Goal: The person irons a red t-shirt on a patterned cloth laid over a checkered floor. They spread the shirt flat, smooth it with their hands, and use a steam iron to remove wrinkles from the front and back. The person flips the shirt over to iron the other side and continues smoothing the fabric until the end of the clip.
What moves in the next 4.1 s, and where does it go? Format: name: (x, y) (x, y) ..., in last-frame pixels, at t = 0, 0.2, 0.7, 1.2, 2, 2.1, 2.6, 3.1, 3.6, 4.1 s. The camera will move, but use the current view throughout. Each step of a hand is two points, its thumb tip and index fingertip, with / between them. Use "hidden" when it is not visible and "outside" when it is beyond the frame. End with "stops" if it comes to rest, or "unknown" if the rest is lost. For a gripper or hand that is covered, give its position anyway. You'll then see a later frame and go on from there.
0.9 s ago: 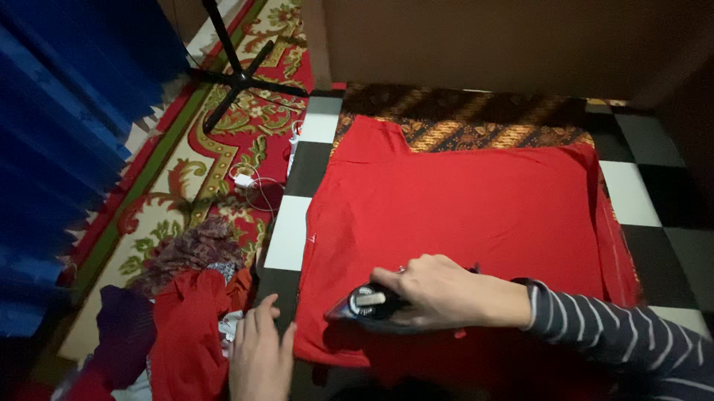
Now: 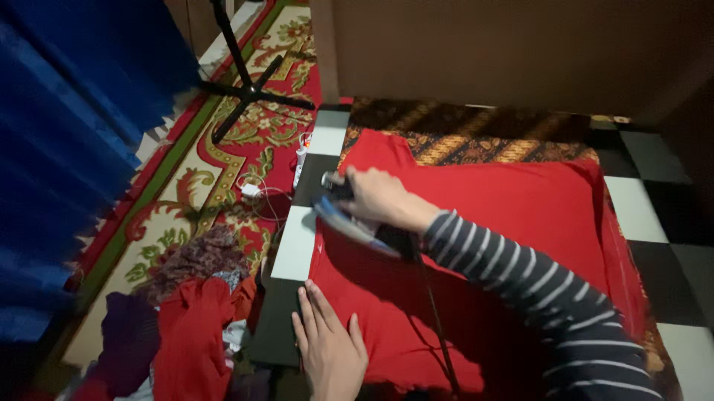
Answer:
steam iron: (363, 221) (364, 214) (414, 228) (468, 206) (564, 205) (586, 207) (622, 276) (491, 321) (603, 323) (595, 300)
red t-shirt: (463, 273) (465, 279) (490, 279) (490, 274) (449, 271) (450, 273) (453, 279) (464, 270) stops
left hand: (352, 317)/(311, 284) (352, 315)/(311, 282) (361, 321)/(319, 286) (373, 231)/(362, 196) (387, 203)/(371, 169) (386, 203)/(371, 168) (388, 211)/(380, 178) (431, 243)/(425, 209) stops
right hand: (339, 208)/(353, 182) (337, 201)/(348, 175) (390, 223)/(402, 199) (454, 194)/(464, 164) (550, 171)/(581, 160) (578, 171)/(608, 165) (624, 264)/(611, 232) (496, 329)/(478, 290) (603, 327)/(581, 283) (614, 305)/(604, 269)

